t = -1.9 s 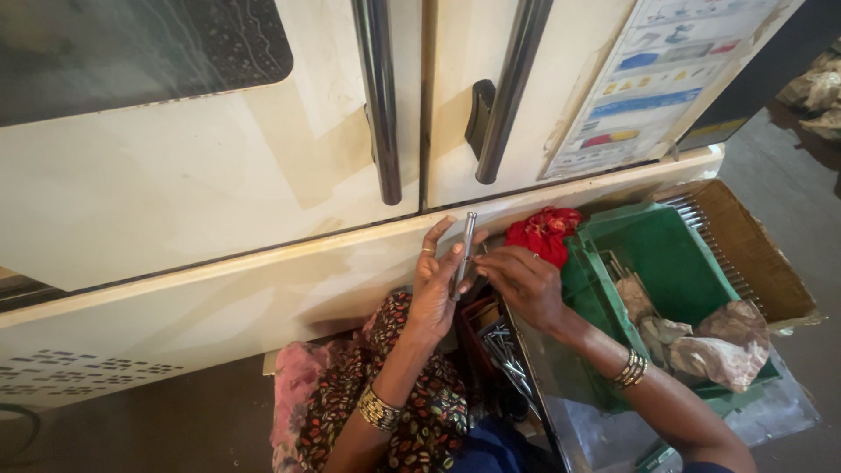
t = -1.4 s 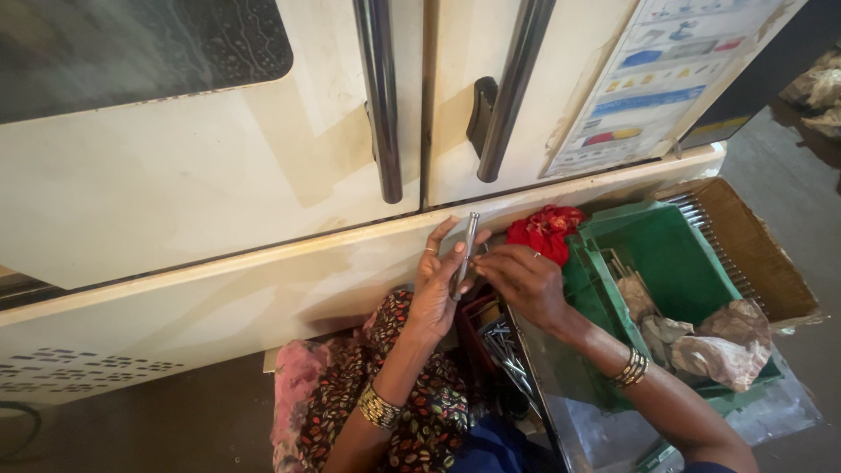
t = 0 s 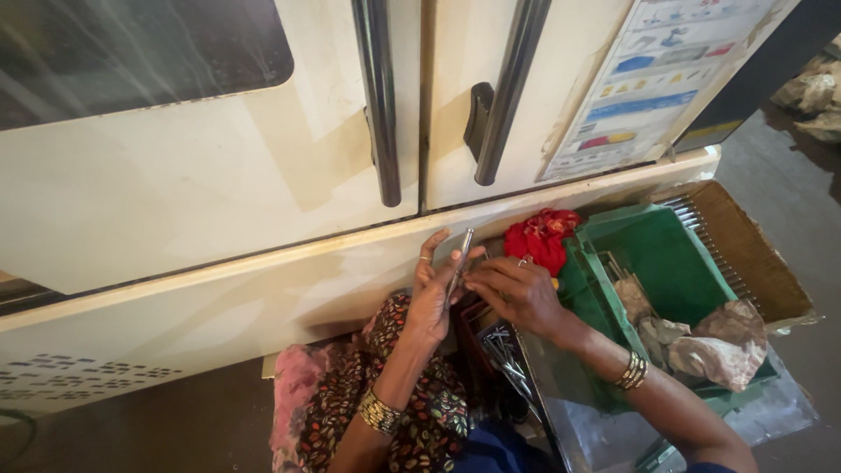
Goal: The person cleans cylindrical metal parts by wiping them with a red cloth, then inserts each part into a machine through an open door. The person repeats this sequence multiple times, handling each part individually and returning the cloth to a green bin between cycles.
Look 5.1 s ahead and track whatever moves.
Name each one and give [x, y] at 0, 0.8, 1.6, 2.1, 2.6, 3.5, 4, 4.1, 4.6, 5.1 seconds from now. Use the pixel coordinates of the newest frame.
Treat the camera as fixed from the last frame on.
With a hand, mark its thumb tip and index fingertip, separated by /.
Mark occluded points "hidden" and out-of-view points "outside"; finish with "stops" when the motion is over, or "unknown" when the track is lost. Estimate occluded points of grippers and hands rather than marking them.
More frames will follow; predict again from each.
short steel pin: [460, 264] [457, 258] [469, 253] [478, 262] [483, 263] [486, 266] [479, 261] [475, 257] [457, 260] [454, 267]
yellow utility knife: hidden [522, 282] [522, 276] [522, 282] [525, 286] [532, 283] [526, 284] [523, 280] [500, 290] [500, 275]
left hand: [457, 252]/[449, 233] [448, 244]/[450, 222] [470, 256]/[440, 218] [477, 264]/[447, 216] [487, 279]/[460, 221] [487, 269]/[468, 225] [477, 262]/[452, 218] [476, 263]/[450, 218] [455, 257]/[430, 216] [453, 265]/[419, 219]
right hand: [473, 287]/[471, 276] [484, 280]/[488, 254] [480, 285]/[484, 260] [486, 285]/[493, 263] [493, 291]/[507, 276] [496, 289]/[504, 270] [483, 293]/[505, 269] [484, 291]/[494, 256] [474, 306]/[481, 301] [473, 282]/[470, 274]

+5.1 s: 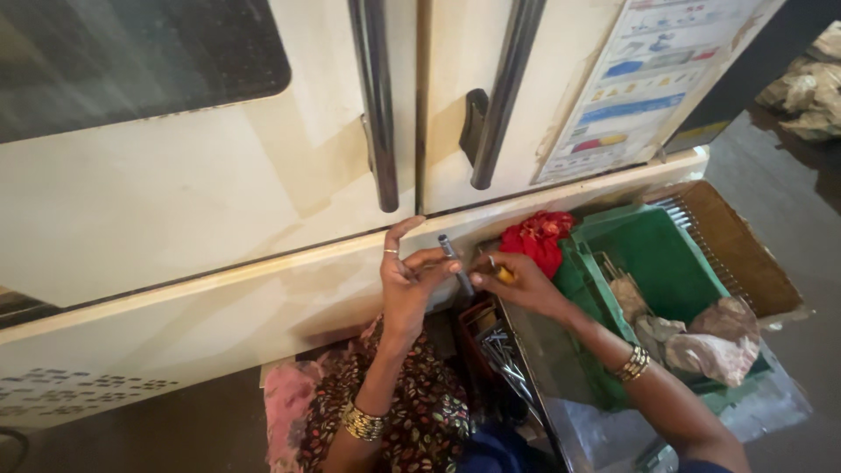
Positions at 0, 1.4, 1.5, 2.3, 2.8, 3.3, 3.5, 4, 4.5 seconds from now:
short steel pin: [456, 265] [487, 268] [489, 270] [487, 269] [754, 170] hidden hidden hidden hidden
yellow utility knife: [501, 273] [560, 336] stops
left hand: [455, 264]/[421, 219] [481, 280]/[467, 259] [483, 281]/[474, 263] [487, 282]/[457, 251] [363, 213]/[310, 215] [425, 127]/[381, 91] [441, 108]/[389, 57] [433, 97]/[406, 71] [420, 91]/[401, 73]
right hand: [474, 282]/[470, 274] [496, 263]/[491, 240] [492, 268]/[487, 237] [489, 280]/[484, 263] [716, 186]/[758, 170] [693, 233]/[689, 241] [691, 230]/[691, 241] [684, 231]/[700, 229] [685, 236]/[713, 212]

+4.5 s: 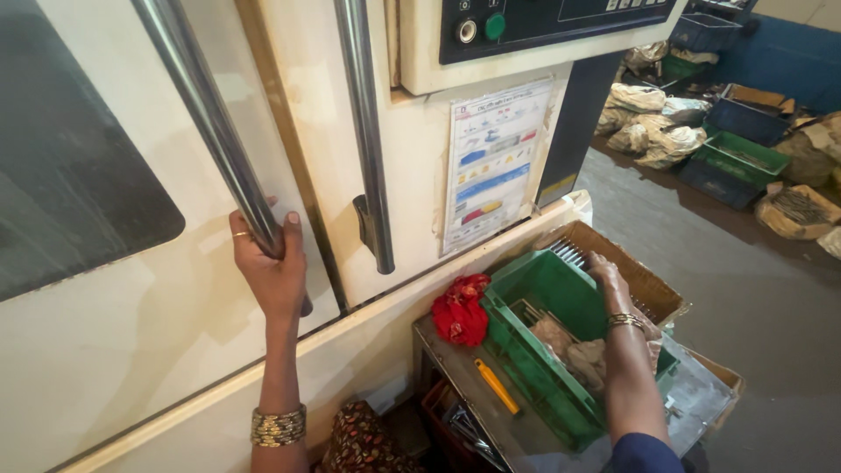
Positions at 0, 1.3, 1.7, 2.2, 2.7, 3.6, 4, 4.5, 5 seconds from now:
crumpled beige rag: [585, 356] [585, 356] [585, 356] [585, 356] [580, 363] [563, 346] [554, 304] [537, 302] [520, 304]
cream sliding machine door with window: [147, 259] [147, 259] [147, 259] [147, 259] [147, 259] [147, 259] [147, 259] [147, 259] [119, 276]
left hand: [292, 216]/[274, 206] [298, 223]/[271, 212] [304, 232]/[278, 219] [304, 224]/[275, 214] [293, 221]/[267, 213] [301, 229]/[276, 219] [305, 228]/[276, 213] [304, 220]/[279, 216] [287, 218]/[254, 209]
right hand: [572, 266]/[585, 242] [500, 285]/[500, 276] [456, 316]/[458, 288] [442, 322]/[437, 301] [585, 362]/[589, 341] [547, 350]/[554, 344] [553, 299]/[576, 309] [533, 331]/[540, 324] [528, 317]/[550, 314]

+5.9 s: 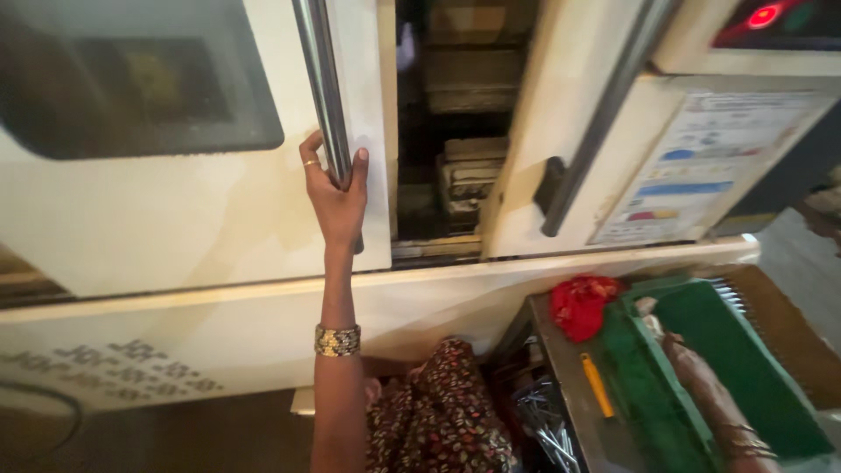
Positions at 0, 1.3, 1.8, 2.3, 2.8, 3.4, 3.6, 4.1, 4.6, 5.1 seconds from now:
cream sliding machine door with window: [197, 158] [51, 170] [39, 165] [36, 164] [38, 165] [40, 169] [38, 168] [41, 169] [66, 161] [167, 190]
long steel bar stock: hidden [335, 52] [340, 54] [359, 51] [366, 51] stops
left hand: [362, 149]/[329, 132] [213, 154]/[171, 141] [207, 159]/[164, 145] [200, 160]/[158, 148] [200, 163]/[157, 149] [201, 164]/[156, 152] [200, 164]/[155, 152] [200, 165]/[155, 152] [203, 156]/[153, 141] [178, 180]/[145, 177]
right hand: [653, 347]/[670, 330] [389, 170]/[385, 158] [354, 54]/[353, 65] [362, 42]/[362, 58] [364, 45]/[364, 53] [365, 49]/[364, 58] [364, 48]/[364, 57] [364, 49]/[365, 56] [362, 99]/[379, 86] [654, 92]/[683, 80]

